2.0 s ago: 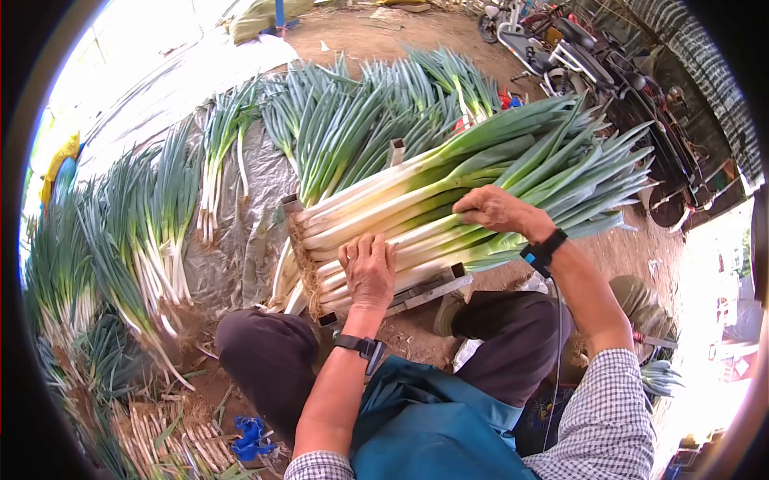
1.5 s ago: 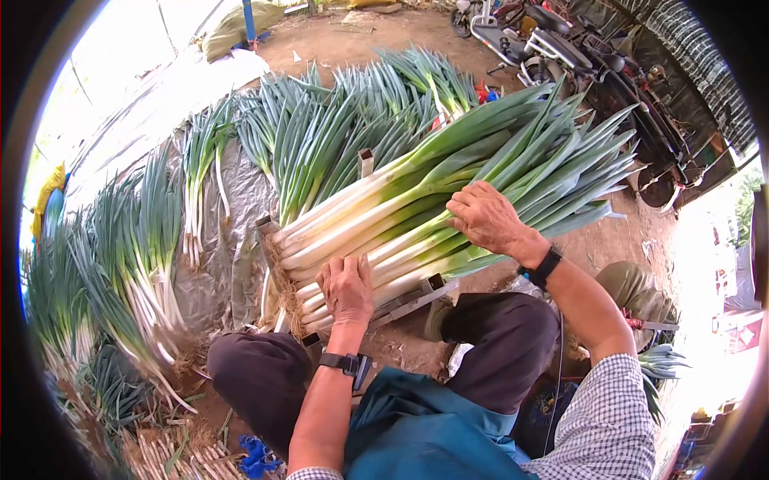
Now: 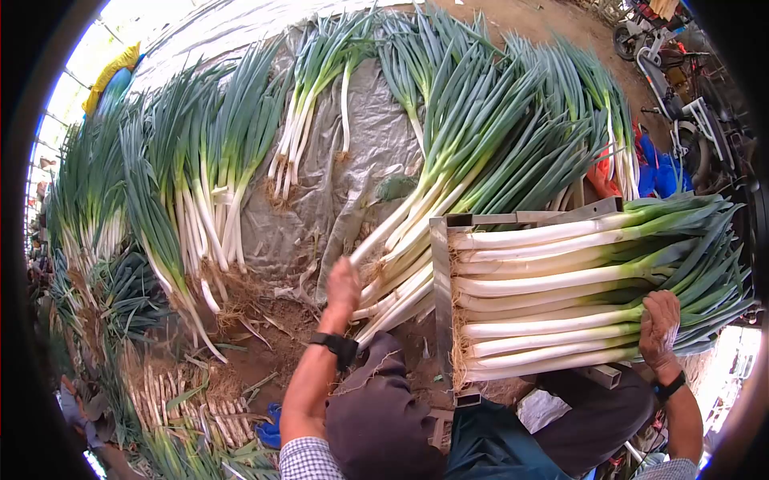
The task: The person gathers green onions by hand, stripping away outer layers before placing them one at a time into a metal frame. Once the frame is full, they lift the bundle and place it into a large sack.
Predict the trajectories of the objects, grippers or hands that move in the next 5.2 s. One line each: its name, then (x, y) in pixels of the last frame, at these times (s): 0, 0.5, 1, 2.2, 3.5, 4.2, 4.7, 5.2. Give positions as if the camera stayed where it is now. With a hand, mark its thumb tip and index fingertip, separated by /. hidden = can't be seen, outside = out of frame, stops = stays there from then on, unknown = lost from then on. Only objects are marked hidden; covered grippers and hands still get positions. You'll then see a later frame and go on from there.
pair of green onions: (430, 182) (435, 184) (435, 168) (384, 225) (743, 282) (662, 293) (637, 283) (639, 278)
left hand: (356, 266)/(351, 265) (383, 261)/(376, 254) (371, 269)/(369, 270) (354, 360)/(353, 347) (553, 394)/(526, 382) (583, 324)/(581, 296) (559, 306)/(556, 284) (555, 302)/(545, 284)

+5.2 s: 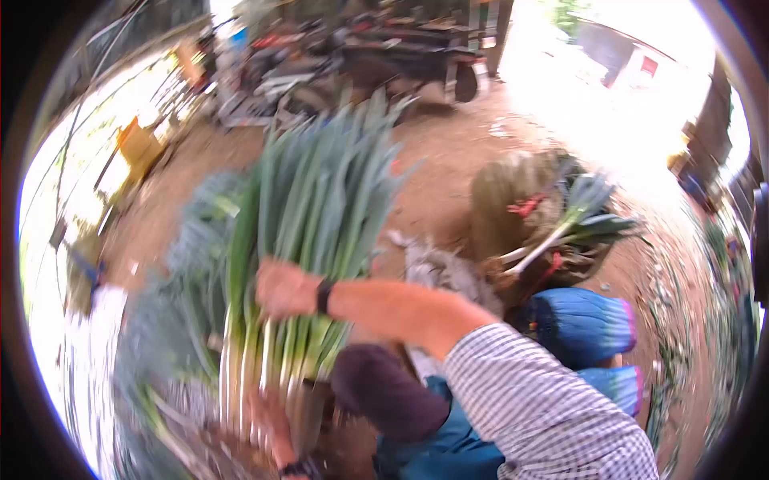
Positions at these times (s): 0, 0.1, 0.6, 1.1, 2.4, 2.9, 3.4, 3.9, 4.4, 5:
pair of green onions: (264, 320) (271, 327) (269, 338) (271, 338) (271, 344) (274, 350) stops
small bunch of thick green onions: hidden hidden hidden hidden hidden hidden (236, 414) (227, 406) (227, 414) (199, 416)
left hand: (268, 391)/(260, 389) (269, 396)/(265, 391) (259, 395)/(259, 398) (263, 394)/(256, 399) (249, 397)/(246, 403) (180, 456)/(169, 450) outside/(274, 479) (264, 464)/(266, 464) (253, 470)/(256, 471) outside
right hand: (269, 309)/(280, 298) (279, 308)/(279, 302) (266, 314)/(272, 301) (276, 327)/(268, 313) (266, 331)/(272, 322) (269, 329)/(267, 323) (274, 322)/(265, 320) (266, 331)/(261, 324) (272, 322)/(266, 317) (265, 332)/(257, 327)

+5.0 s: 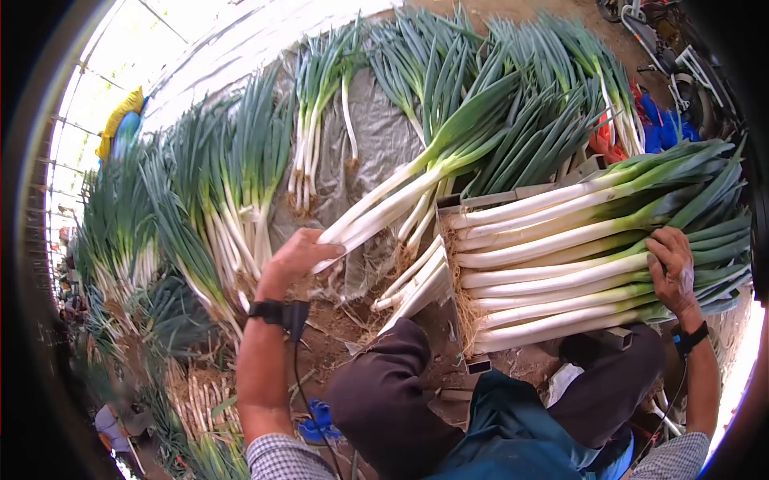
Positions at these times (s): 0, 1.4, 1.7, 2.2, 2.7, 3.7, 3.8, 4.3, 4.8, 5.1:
small bunch of thick green onions: (427, 172) (251, 322) (740, 197) (668, 225) (647, 214) (664, 215) (668, 213) (659, 214) (638, 217) (629, 210)
left hand: (341, 250)/(335, 252) outside/(298, 476) outside/(413, 465) (548, 292)/(538, 269) (534, 259)/(520, 251) (556, 238)/(539, 218) (563, 237)/(543, 209) (544, 257)/(532, 230) (509, 277)/(506, 251) (489, 252)/(487, 226)
right hand: (654, 260)/(653, 245) (231, 396)/(210, 339) unknown

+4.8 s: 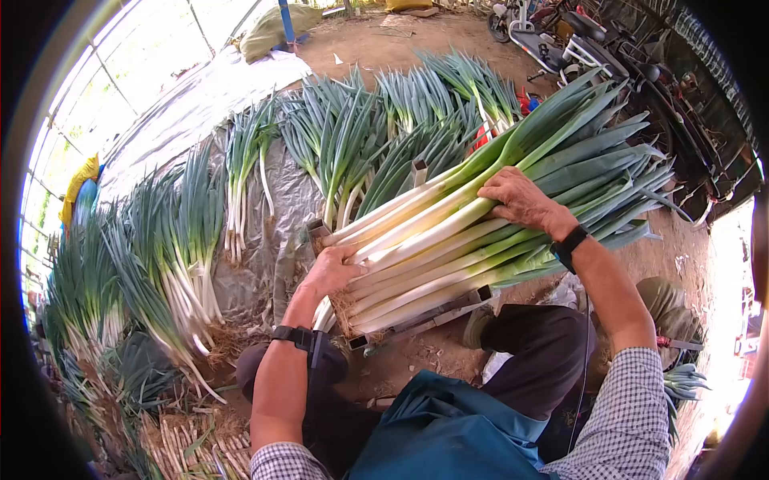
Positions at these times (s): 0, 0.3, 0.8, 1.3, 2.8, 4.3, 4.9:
left hand: (364, 267)/(361, 251) (349, 254)/(346, 237) (398, 239)/(389, 229) (397, 234)/(396, 231) (391, 234)/(387, 239) (391, 232)/(386, 235) (224, 237)/(228, 241)
right hand: (492, 215)/(483, 195) (478, 207)/(472, 189) (479, 223)/(481, 210) (478, 222)/(474, 210) (635, 140)/(633, 142) (471, 207)/(477, 189) (471, 221)/(470, 191)

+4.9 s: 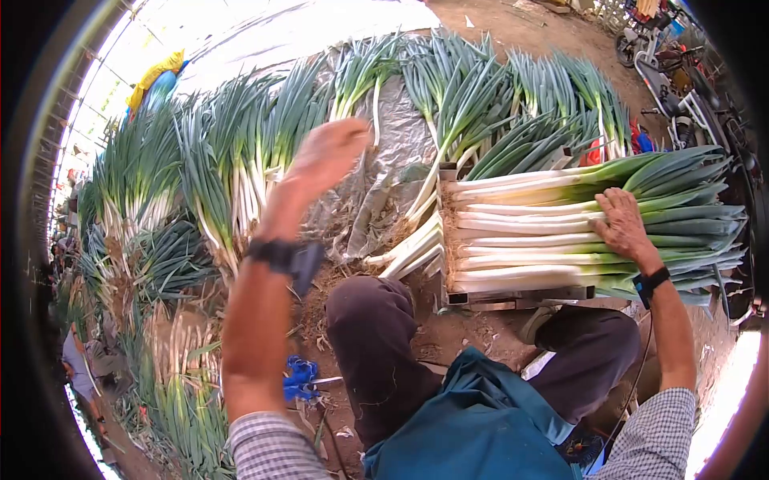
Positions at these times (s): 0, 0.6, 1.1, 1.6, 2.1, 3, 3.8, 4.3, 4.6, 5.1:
single green onion: hidden (438, 222) (395, 196) (385, 144) (387, 152) hidden (624, 190) (623, 188) (608, 187) (604, 187)
left hand: (369, 139)/(365, 146) (396, 273)/(390, 264) (335, 246)/(334, 239) (286, 194)/(288, 184) (315, 215)/(306, 209) outside (554, 203)/(546, 187) (549, 205)/(533, 201) (546, 203)/(529, 201) (533, 199)/(523, 195)
right hand: (595, 223)/(601, 195) (591, 220)/(599, 191) (595, 223)/(598, 192) (593, 223)/(602, 200) (590, 222)/(601, 202) (591, 224)/(602, 210) (592, 223)/(605, 196) (609, 219)/(611, 200) (616, 196)/(618, 181) (610, 196)/(610, 180)

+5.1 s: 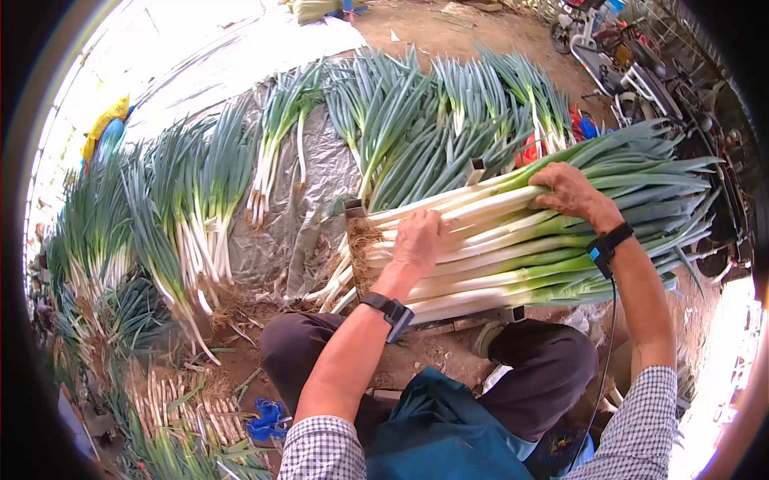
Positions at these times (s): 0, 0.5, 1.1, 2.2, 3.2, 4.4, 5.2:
single green onion: (526, 194) (523, 192) (529, 181) (529, 206) (512, 201) hidden hidden
pair of green onions: hidden hidden hidden (368, 163) (368, 163) (365, 179) (335, 152)
left hand: (445, 223)/(434, 220) (428, 247)/(427, 236) (426, 264)/(429, 240) (423, 241)/(419, 232) (419, 232)/(416, 224) (332, 249)/(330, 248) (306, 232)/(307, 230)
right hand: (533, 203)/(532, 185) (532, 200)/(533, 192) (534, 188)/(531, 181) (528, 214)/(547, 206) (509, 207)/(520, 186) (511, 236)/(507, 188) (516, 237)/(508, 187)

